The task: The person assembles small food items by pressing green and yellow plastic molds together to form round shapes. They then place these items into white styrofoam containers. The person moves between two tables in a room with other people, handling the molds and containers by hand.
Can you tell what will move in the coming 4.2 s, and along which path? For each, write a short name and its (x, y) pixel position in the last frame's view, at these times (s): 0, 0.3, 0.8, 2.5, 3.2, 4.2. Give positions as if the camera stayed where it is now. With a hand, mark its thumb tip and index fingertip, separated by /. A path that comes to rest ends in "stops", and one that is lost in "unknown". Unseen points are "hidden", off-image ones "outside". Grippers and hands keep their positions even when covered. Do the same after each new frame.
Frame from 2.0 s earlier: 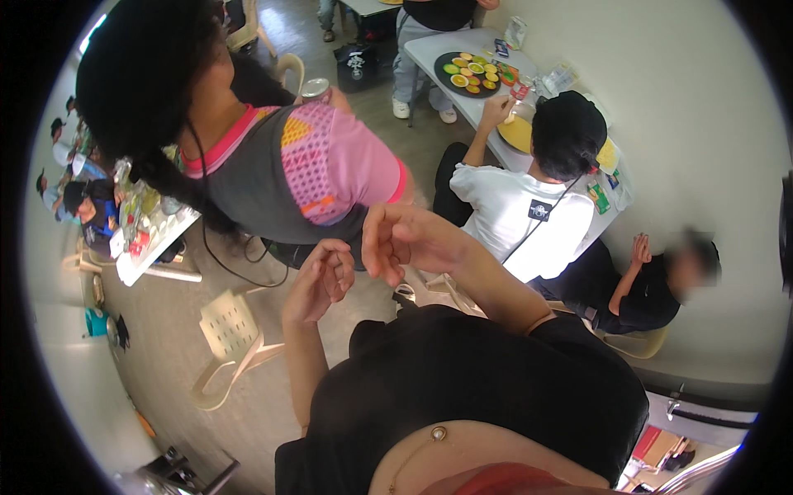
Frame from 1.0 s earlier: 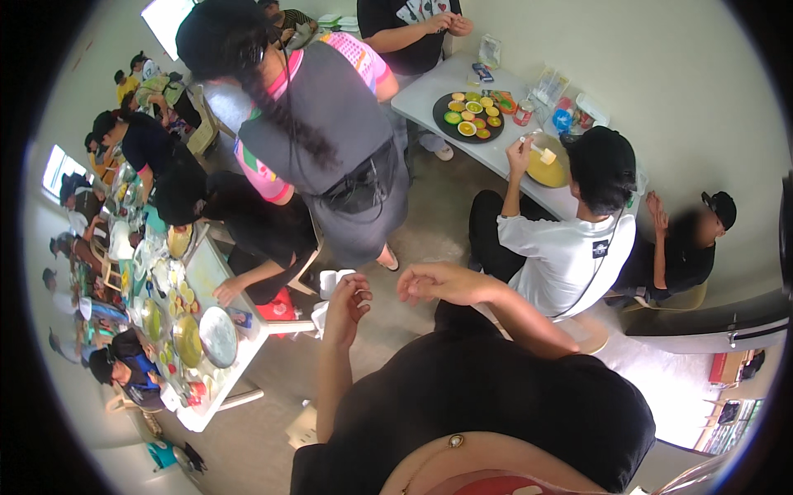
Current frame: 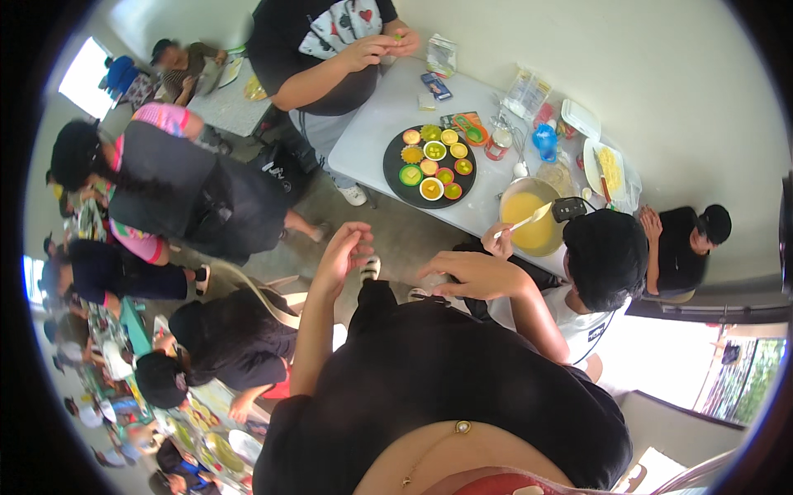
left hand: (358, 231)/(368, 229) (385, 160)/(395, 164) (361, 125)/(372, 130) (455, 259)/(462, 254) (428, 261)/(441, 249) (419, 251)/(427, 238)
right hand: (435, 291)/(425, 274) (426, 244)/(423, 227) (368, 174)/(374, 160) (447, 263)/(459, 251) (422, 262)/(428, 244) (418, 266)/(421, 246)

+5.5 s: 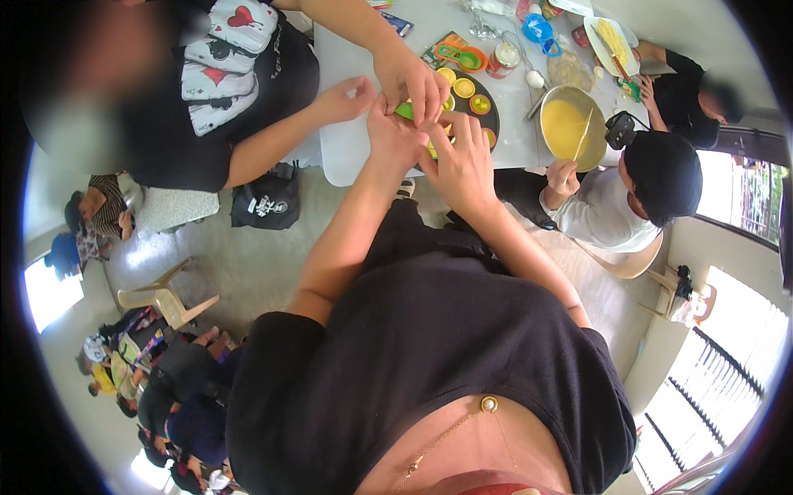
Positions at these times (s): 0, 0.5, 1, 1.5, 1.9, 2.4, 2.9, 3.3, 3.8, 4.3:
small green plastic mold: (405, 110) (400, 89) (404, 78) (395, 94) (388, 99) (390, 113) (429, 94) (450, 91) (449, 99) (447, 104)
left hand: (387, 88)/(423, 79) (405, 78)/(438, 74) (404, 72)/(428, 71) (389, 77)/(425, 70) (397, 76)/(440, 74) (405, 82)/(446, 81) (416, 82)/(441, 72) (453, 104)/(456, 68) (457, 108)/(463, 74) (456, 104)/(460, 86)
right hand: (428, 147)/(428, 123) (415, 129)/(418, 102) (409, 108)/(422, 84) (413, 129)/(417, 110) (411, 120)/(413, 87) (417, 131)/(417, 103) (442, 124)/(447, 82) (460, 121)/(473, 70) (459, 134)/(480, 73) (462, 136)/(469, 76)

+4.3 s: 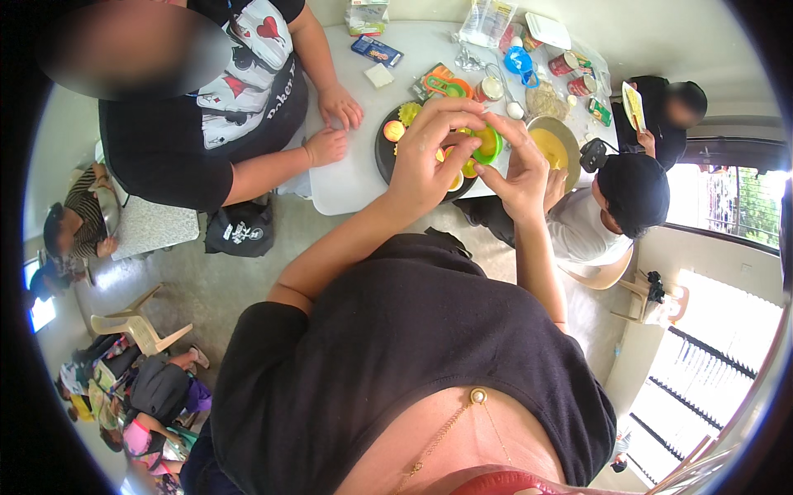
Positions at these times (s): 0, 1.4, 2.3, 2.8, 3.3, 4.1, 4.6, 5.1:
small green plastic mold: (487, 144) (498, 138) (491, 153) (492, 145) (475, 149) (493, 159) (470, 144) (469, 151)
small round yellow cake: (486, 142) (496, 137) (484, 152) (485, 144) (453, 147) (423, 152) (417, 149) (422, 136)
left hand: (475, 139)/(480, 124) (484, 156)/(492, 117) (477, 160)/(478, 136) (472, 154)/(476, 135) (470, 143)/(471, 134) (428, 167)/(428, 144) (428, 161)/(418, 136) (431, 149)/(416, 115)
right hand: (474, 167)/(487, 115) (486, 160)/(500, 111) (479, 173)/(485, 126) (482, 165)/(489, 115) (471, 163)/(476, 132) (487, 170)/(487, 150) (463, 150)/(471, 133) (462, 125)/(459, 119)

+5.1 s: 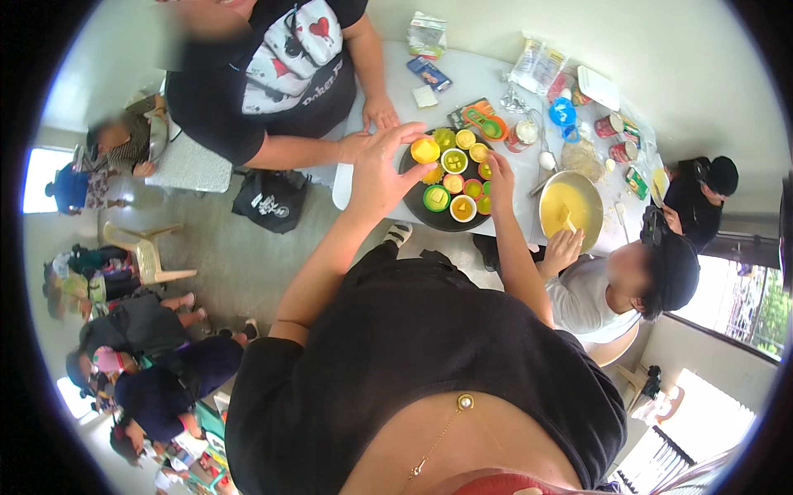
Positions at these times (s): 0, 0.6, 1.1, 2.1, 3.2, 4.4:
small round yellow cake: (425, 150) (479, 127) (502, 133) (509, 150) (546, 283) (461, 237)
left hand: (432, 164)/(423, 128) (477, 140)/(486, 99) (485, 146)/(492, 95) (479, 161)/(487, 141) (541, 272)/(555, 278) (434, 219)/(477, 229)
right hand: (488, 159)/(488, 154) (480, 145)/(492, 121) (492, 138)/(504, 123) (498, 159)/(512, 141) (537, 297)/(557, 273) (445, 253)/(466, 222)

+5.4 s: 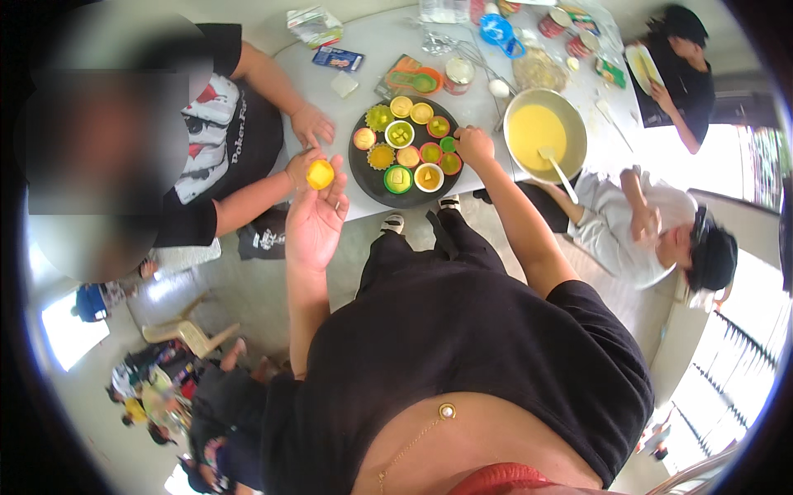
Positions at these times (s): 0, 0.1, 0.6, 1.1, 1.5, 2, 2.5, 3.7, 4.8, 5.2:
small green plastic mold: (447, 145) (447, 145) (438, 133) (390, 145) (370, 174) stops
small round yellow cake: (320, 174) (330, 184) (336, 217) (320, 268) (312, 291) (343, 189) (409, 217) (435, 264) (542, 266) (432, 216)
left hand: (308, 185)/(321, 158) (319, 194)/(328, 167) (331, 229)/(331, 204) (316, 280)/(310, 255) (313, 303)/(303, 279) (330, 198)/(346, 174) (390, 211)/(418, 202) (417, 252)/(444, 255) (522, 256)/(543, 251) (412, 205)/(436, 194)
right hand: (456, 142)/(457, 136) (452, 141)/(454, 137) (445, 127)/(446, 126) (394, 135)/(398, 131) (333, 140)/(323, 119) (434, 222)/(430, 203) (437, 225)/(442, 202) (455, 282)/(465, 250) (533, 278)/(551, 241) (429, 228)/(421, 179)

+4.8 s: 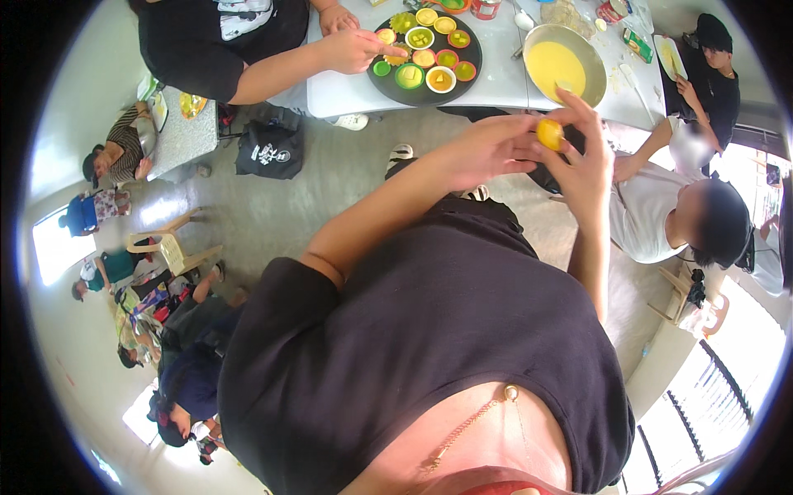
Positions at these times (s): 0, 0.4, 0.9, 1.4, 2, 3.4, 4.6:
small round yellow cake: (550, 134) (435, 68) (415, 54) (455, 94) (451, 93) (387, 80) (552, 223)
left hand: (528, 118)/(551, 129) (417, 58)/(444, 62) (389, 52)/(406, 61) (394, 96)/(388, 68) (385, 98)/(381, 69) (374, 75)/(395, 84) (558, 202)/(559, 212)
right hand: (539, 145)/(560, 93) (430, 78)/(430, 23) (415, 67)/(426, 23) (450, 104)/(471, 70) (446, 105)/(464, 69) (390, 96)/(403, 36) (578, 229)/(588, 223)

